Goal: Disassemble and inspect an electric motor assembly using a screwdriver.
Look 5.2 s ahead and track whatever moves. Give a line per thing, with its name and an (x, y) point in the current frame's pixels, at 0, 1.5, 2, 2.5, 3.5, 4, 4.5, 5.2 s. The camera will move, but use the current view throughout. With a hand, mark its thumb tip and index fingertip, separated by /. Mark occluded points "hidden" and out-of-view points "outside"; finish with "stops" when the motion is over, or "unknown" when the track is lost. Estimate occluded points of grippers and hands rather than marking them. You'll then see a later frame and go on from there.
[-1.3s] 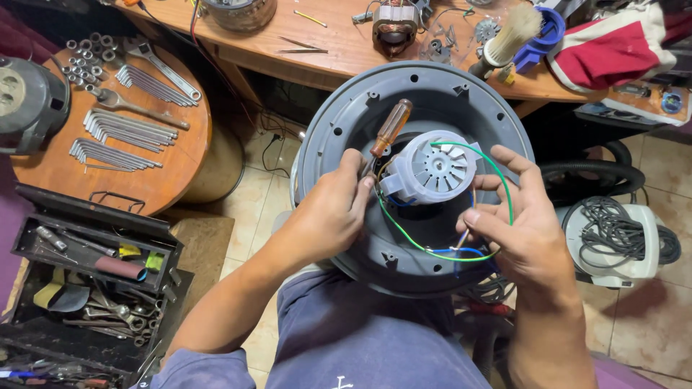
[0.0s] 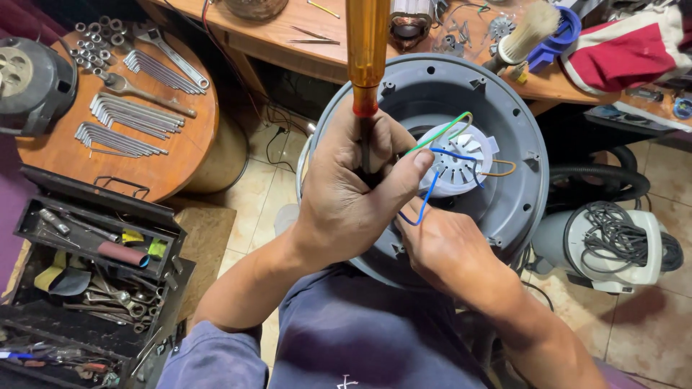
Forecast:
orange-handled screwdriver: (365, 92) (416, 125) (389, 85) (387, 51) (312, 70) (426, 214) (355, 210) (314, 191)
left hand: (422, 165)/(389, 156) (390, 174)/(388, 151) (391, 134)/(387, 134) (390, 116)/(385, 111) (322, 130)/(327, 114) (426, 266)/(419, 229) (402, 252)/(383, 256) (357, 231)/(329, 241)
right hand: (401, 231)/(390, 211) (499, 174)/(501, 169) (499, 182)/(517, 157) (561, 193)/(560, 176) (591, 251)/(584, 180) (534, 262)/(515, 215) (569, 223)/(547, 183) (489, 318)/(479, 299)

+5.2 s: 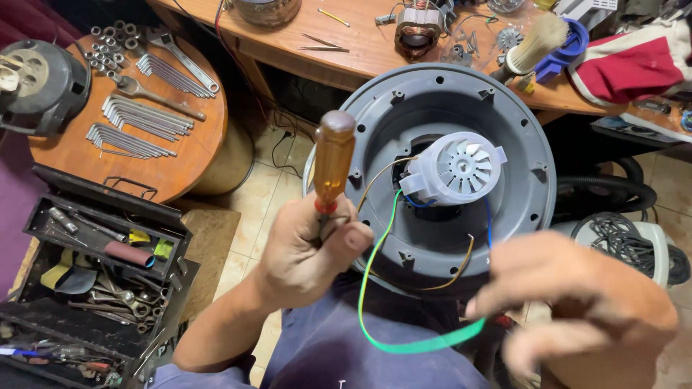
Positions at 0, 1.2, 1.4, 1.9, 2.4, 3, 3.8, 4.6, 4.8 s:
orange-handled screwdriver: (328, 192) (388, 104) (387, 103) (386, 104) (383, 104) (369, 77) (377, 82) stops
round grey plastic housing: (435, 182) (436, 171) (436, 171) (437, 174) (436, 175) (442, 170) (437, 173) (427, 177) (427, 176)
white-capped electric motor with coloured wires: (455, 170) (440, 166) (440, 167) (440, 168) (441, 169) (464, 155) (443, 167) (433, 172) (434, 169)
left hand: (370, 232)/(343, 242) (382, 133)/(374, 124) (383, 134)/(374, 124) (382, 134)/(374, 123) (383, 135)/(372, 127) (377, 130)/(359, 108) (371, 131)/(366, 106) stops
right hand: (500, 318)/(488, 299) (417, 205)/(454, 116) (424, 195)/(447, 126) (426, 194)/(443, 130) (432, 193)/(442, 130) (485, 157)/(496, 84) (433, 192)/(436, 127) (435, 195)/(430, 132) (439, 205)/(430, 133)

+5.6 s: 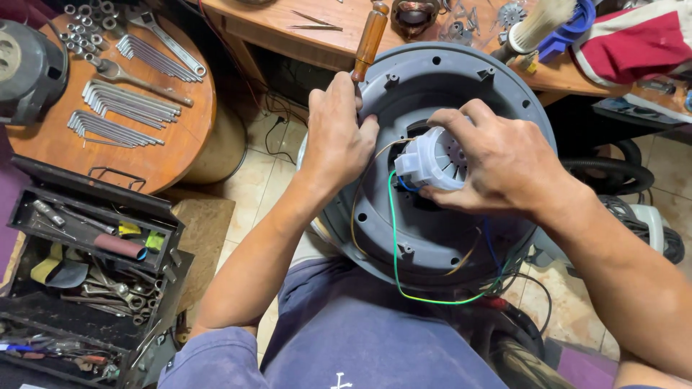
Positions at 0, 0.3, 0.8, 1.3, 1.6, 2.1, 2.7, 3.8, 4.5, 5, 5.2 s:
right hand: (431, 187)/(435, 117) (422, 182)/(445, 114) (420, 177)/(455, 113) (436, 194)/(435, 125) (443, 198)/(429, 129) (449, 197)/(428, 131) (442, 210)/(430, 115) (443, 192)/(436, 125) (427, 179)/(455, 112) (446, 197)/(441, 120) (445, 195)/(442, 121)

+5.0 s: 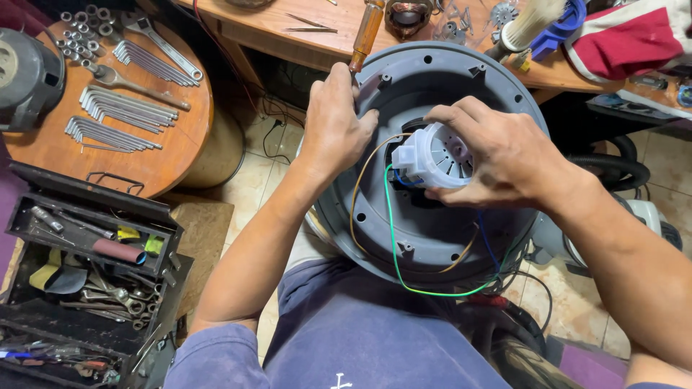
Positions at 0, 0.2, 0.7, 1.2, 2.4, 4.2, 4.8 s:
orange-handled screwdriver: (358, 59) (357, 60) (357, 57) (359, 61) (377, 39) (675, 154) (584, 138)
round grey plastic housing: (428, 166) (427, 166) (426, 164) (425, 170) (424, 166) (448, 160) (446, 157)
white-capped electric motor with coloured wires: (436, 157) (437, 157) (439, 159) (435, 166) (430, 157) (464, 157) (477, 155)
left hand: (370, 114)/(354, 87) (368, 113)/(354, 87) (369, 115)/(353, 91) (369, 117)/(354, 93) (381, 104)/(373, 63) (458, 206)/(468, 107) (496, 106)/(519, 78)
right hand: (438, 192)/(430, 115) (437, 189)/(431, 116) (444, 190)/(432, 120) (446, 212)/(415, 131) (420, 194)/(434, 107) outside (581, 129)/(590, 116)

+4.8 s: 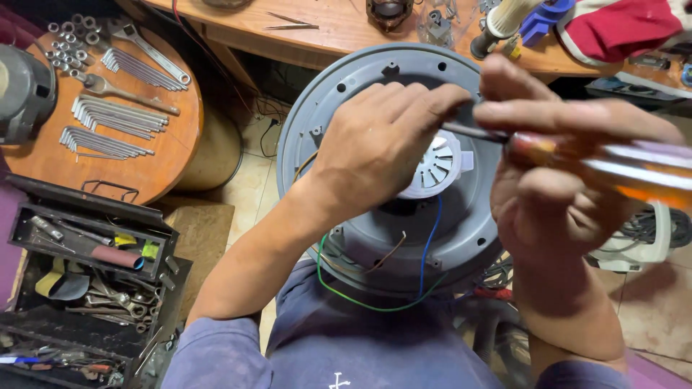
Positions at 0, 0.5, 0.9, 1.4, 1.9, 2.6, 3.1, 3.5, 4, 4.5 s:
orange-handled screwdriver: (535, 149) (364, 65) (359, 63) (498, 150) (636, 152) (516, 142) (520, 144) (522, 144) (351, 45) (322, 56)
round grey plastic housing: (402, 171) (401, 174) (399, 174) (385, 171) (408, 171) (396, 175) (402, 173) (415, 178) (415, 178) (411, 168)
white-capped electric motor with coloured wires: (432, 168) (399, 166) (396, 169) (418, 158) (418, 158) (416, 164) (421, 161) (425, 167) (421, 165) (398, 169)
left hand: (450, 116)/(467, 89) (337, 113)/(322, 113) (340, 124)/(319, 119) (400, 203)/(422, 152) (389, 282)/(394, 266) (364, 189)/(341, 146) (351, 193)/(341, 177) (405, 195)/(390, 159) (329, 121)/(339, 106) (331, 140)/(308, 111)
right hand: (532, 140)/(538, 127) (389, 194)/(400, 118) (389, 198)/(396, 125) (468, 174)/(469, 147) (598, 160)/(581, 163) (492, 168)/(482, 149) (503, 164)/(487, 151) (504, 167)/(477, 153) (417, 210)/(413, 99) (404, 204)/(388, 130)

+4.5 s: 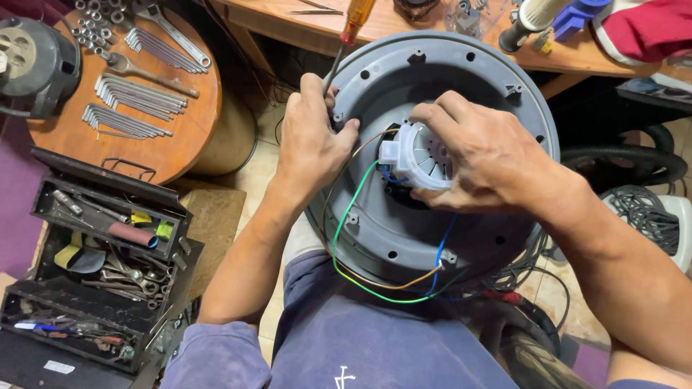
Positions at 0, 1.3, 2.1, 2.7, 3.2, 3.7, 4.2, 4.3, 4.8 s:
orange-handled screwdriver: (348, 36) (338, 32) (336, 31) (537, 99) outside (668, 68) (656, 68) (659, 68) (690, 84)
white-capped electric motor with coloured wires: (421, 158) (421, 161) (422, 153) (462, 165) (456, 154) (456, 154) (455, 152) (453, 151) (438, 152)
left hand: (351, 125)/(330, 93) (352, 126)/(330, 96) (356, 121)/(329, 96) (446, 160)/(452, 145) (446, 207)/(464, 92) (461, 196)/(450, 108) (459, 206)/(446, 105) (426, 197)/(440, 103) (358, 169)/(380, 132)
right hand: (425, 194)/(414, 116) (415, 190)/(418, 114) (409, 187)/(432, 104) (516, 144)/(512, 102) outside/(644, 75) (675, 93)/(615, 91) (666, 90)/(605, 95) (666, 90)/(607, 93) outside/(635, 86)

